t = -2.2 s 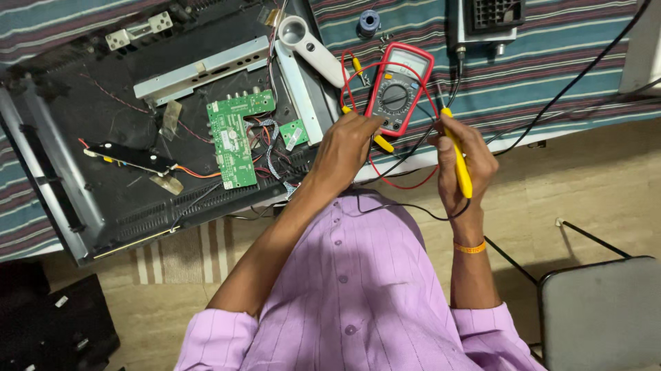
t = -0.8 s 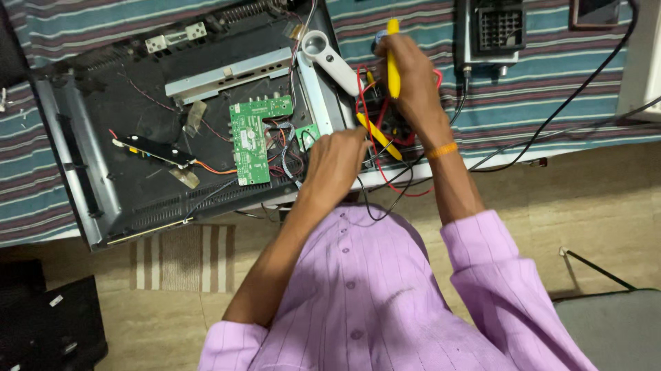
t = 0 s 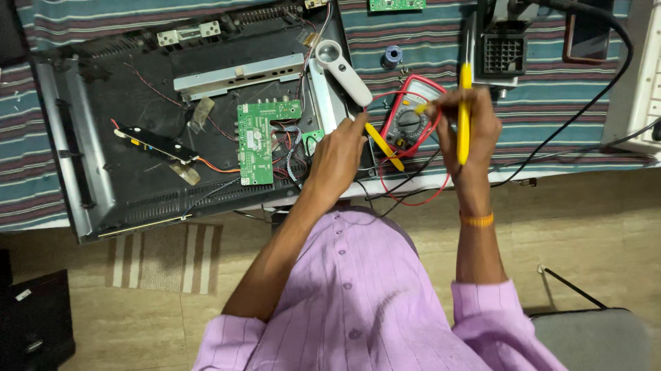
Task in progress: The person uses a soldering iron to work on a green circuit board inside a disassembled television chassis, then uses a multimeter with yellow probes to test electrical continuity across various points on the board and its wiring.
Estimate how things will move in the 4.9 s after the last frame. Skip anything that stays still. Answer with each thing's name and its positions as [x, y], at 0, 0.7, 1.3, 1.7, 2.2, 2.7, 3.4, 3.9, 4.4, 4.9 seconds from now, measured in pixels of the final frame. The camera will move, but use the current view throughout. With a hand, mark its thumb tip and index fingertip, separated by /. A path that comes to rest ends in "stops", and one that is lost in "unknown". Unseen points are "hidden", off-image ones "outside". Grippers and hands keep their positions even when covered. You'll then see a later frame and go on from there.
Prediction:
yellow probe with black lead: [464, 113] [419, 159] [447, 158] [463, 122] [413, 103] [415, 123] [423, 120] [410, 164] [362, 174] [359, 170]
yellow probe with red lead: [383, 145] [382, 148] [365, 117] [280, 132] [253, 166] [239, 158] [241, 180] [248, 214] [238, 219] [235, 221]
red digital multimeter: [412, 115] [412, 115] [412, 115] [412, 115] [403, 111] [405, 111] [410, 110] [415, 102] stops
left hand: [364, 139]/[364, 121] [377, 125]/[353, 130] [374, 119]/[369, 112] [284, 169]/[263, 148] [219, 203]/[236, 171] [211, 184]/[232, 151] [240, 180]/[241, 164] [255, 200]/[246, 192] [243, 204]/[238, 199] [239, 205]/[235, 201]
right hand: [434, 104]/[448, 101] [416, 157]/[416, 146] [427, 147]/[435, 144] [439, 113]/[446, 109] [401, 105]/[404, 103] [406, 128]/[406, 121] [414, 126]/[414, 116] [381, 147]/[385, 136] [337, 164]/[336, 159] [335, 162]/[333, 155]

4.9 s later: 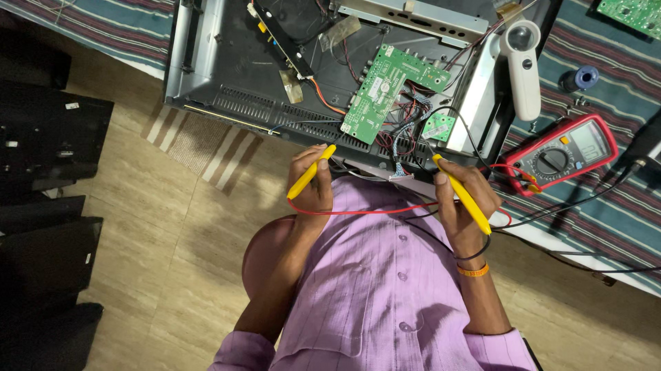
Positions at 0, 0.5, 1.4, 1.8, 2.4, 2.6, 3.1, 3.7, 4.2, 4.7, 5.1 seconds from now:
yellow probe with black lead: [463, 194] [461, 192] [445, 180] [443, 178] [442, 176] [440, 178] [397, 191] [314, 164] stops
yellow probe with red lead: [311, 172] [313, 170] [316, 167] [315, 167] [317, 167] [332, 180] [369, 198] [462, 172] [448, 171] [444, 169] [439, 157]
left hand: [323, 160]/[320, 153] [325, 159]/[321, 151] [327, 155]/[321, 147] [329, 158]/[325, 148] [329, 155]/[326, 148] [350, 169]/[348, 156] [372, 185]/[382, 152] [334, 153]/[330, 139] [340, 150]/[336, 138] stops
right hand: [441, 172]/[444, 164] [439, 170]/[442, 161] [422, 164]/[431, 157] [421, 161]/[429, 155] [420, 161]/[429, 154] [417, 162]/[426, 155] [395, 195]/[382, 171] [440, 157]/[447, 152] [429, 153]/[433, 147] [425, 151]/[430, 146] [420, 142]/[425, 133]

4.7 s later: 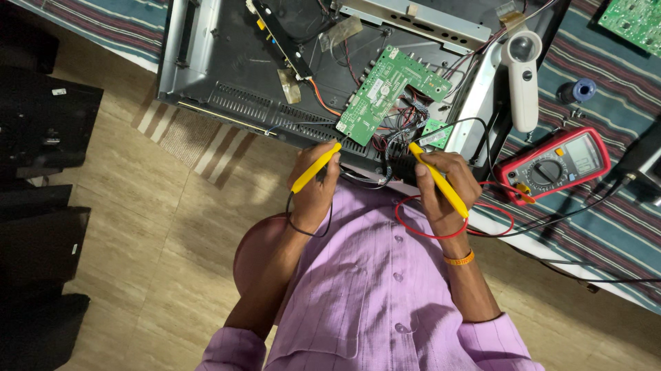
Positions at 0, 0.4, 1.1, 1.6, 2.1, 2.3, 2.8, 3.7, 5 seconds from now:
yellow probe with black lead: [316, 167] [313, 169] [306, 163] [308, 164] [307, 164] [303, 167] [294, 164] [304, 164] [300, 155]
yellow probe with red lead: [439, 180] [434, 169] [413, 123] [416, 121] [413, 121] [414, 116] [394, 106] [410, 101] [412, 108]
left hand: [336, 156]/[331, 144] [334, 156]/[330, 145] [330, 147]/[326, 139] [330, 147]/[328, 139] [330, 148]/[328, 140] [327, 150]/[325, 144] [319, 150]/[314, 144] [327, 150]/[323, 144] [323, 137]/[319, 128]
right hand: [421, 161]/[426, 158] [416, 153]/[421, 144] [395, 110]/[402, 106] [399, 106]/[406, 103] [396, 108]/[402, 101] [395, 104]/[402, 99] [382, 97]/[391, 93] [392, 95]/[401, 92] [397, 94]/[401, 87]

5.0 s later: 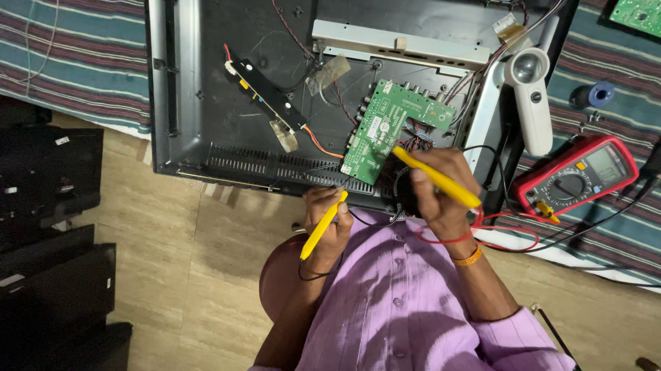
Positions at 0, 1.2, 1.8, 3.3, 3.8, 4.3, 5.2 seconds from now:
yellow probe with black lead: [323, 225] [323, 226] [323, 227] [315, 235] [318, 234] [278, 264] [279, 305]
yellow probe with red lead: [437, 177] [433, 187] [444, 194] [594, 128] stops
left hand: [344, 201]/[338, 193] [344, 203]/[337, 195] [343, 203]/[336, 195] [339, 218]/[332, 208] [341, 218]/[334, 207] [304, 241]/[301, 230] [307, 285]/[304, 267]
right hand: [419, 163]/[421, 153] [413, 167]/[412, 162] [424, 177]/[422, 171] [625, 216]/[637, 199] [562, 251]/[559, 231] [589, 246]/[584, 228] [561, 242]/[571, 238]

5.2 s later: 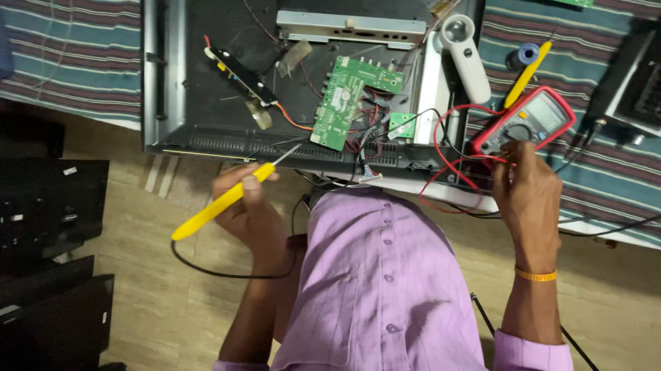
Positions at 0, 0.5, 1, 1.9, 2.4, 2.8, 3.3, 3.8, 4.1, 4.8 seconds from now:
yellow probe with black lead: [224, 201] [233, 202] [246, 196] [266, 157] [296, 112] [296, 110] [298, 111] [298, 113] [298, 116] [300, 118]
small yellow plug on black lead: [499, 162] [500, 166] [499, 163] [509, 153] [515, 148] [427, 101] [401, 92] [373, 90] [371, 89] [357, 87]
left hand: [250, 180]/[250, 172] [260, 182]/[261, 176] [276, 177]/[278, 171] [293, 139]/[288, 132] [314, 99]/[308, 86] [315, 96]/[309, 84] [318, 97]/[311, 85] [318, 99]/[313, 89] stops
right hand: [501, 161]/[508, 154] [503, 160]/[493, 149] [507, 150]/[496, 147] [504, 176]/[495, 156] [553, 131]/[534, 147] [425, 111]/[428, 106] [399, 103]/[401, 91] [375, 100]/[379, 91] [373, 99]/[376, 92] [360, 98]/[363, 88]

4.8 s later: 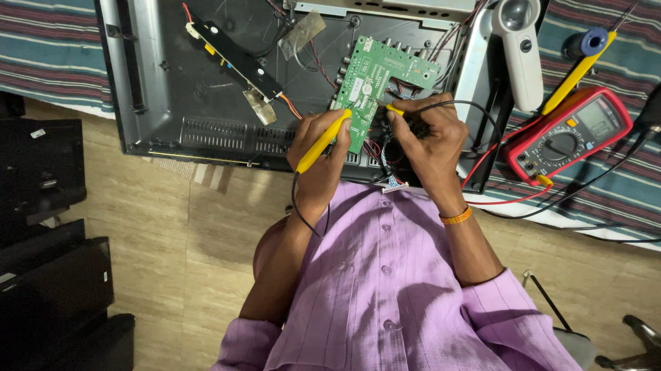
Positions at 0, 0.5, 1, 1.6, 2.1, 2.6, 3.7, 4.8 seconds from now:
small yellow plug on black lead: [395, 110] [394, 114] [405, 110] [408, 107] [400, 110] [397, 111] stops
right hand: [393, 115]/[398, 103] [392, 119]/[396, 106] [404, 112]/[410, 103] [408, 112]/[412, 98] [401, 115]/[404, 103] [398, 116]/[401, 101] stops

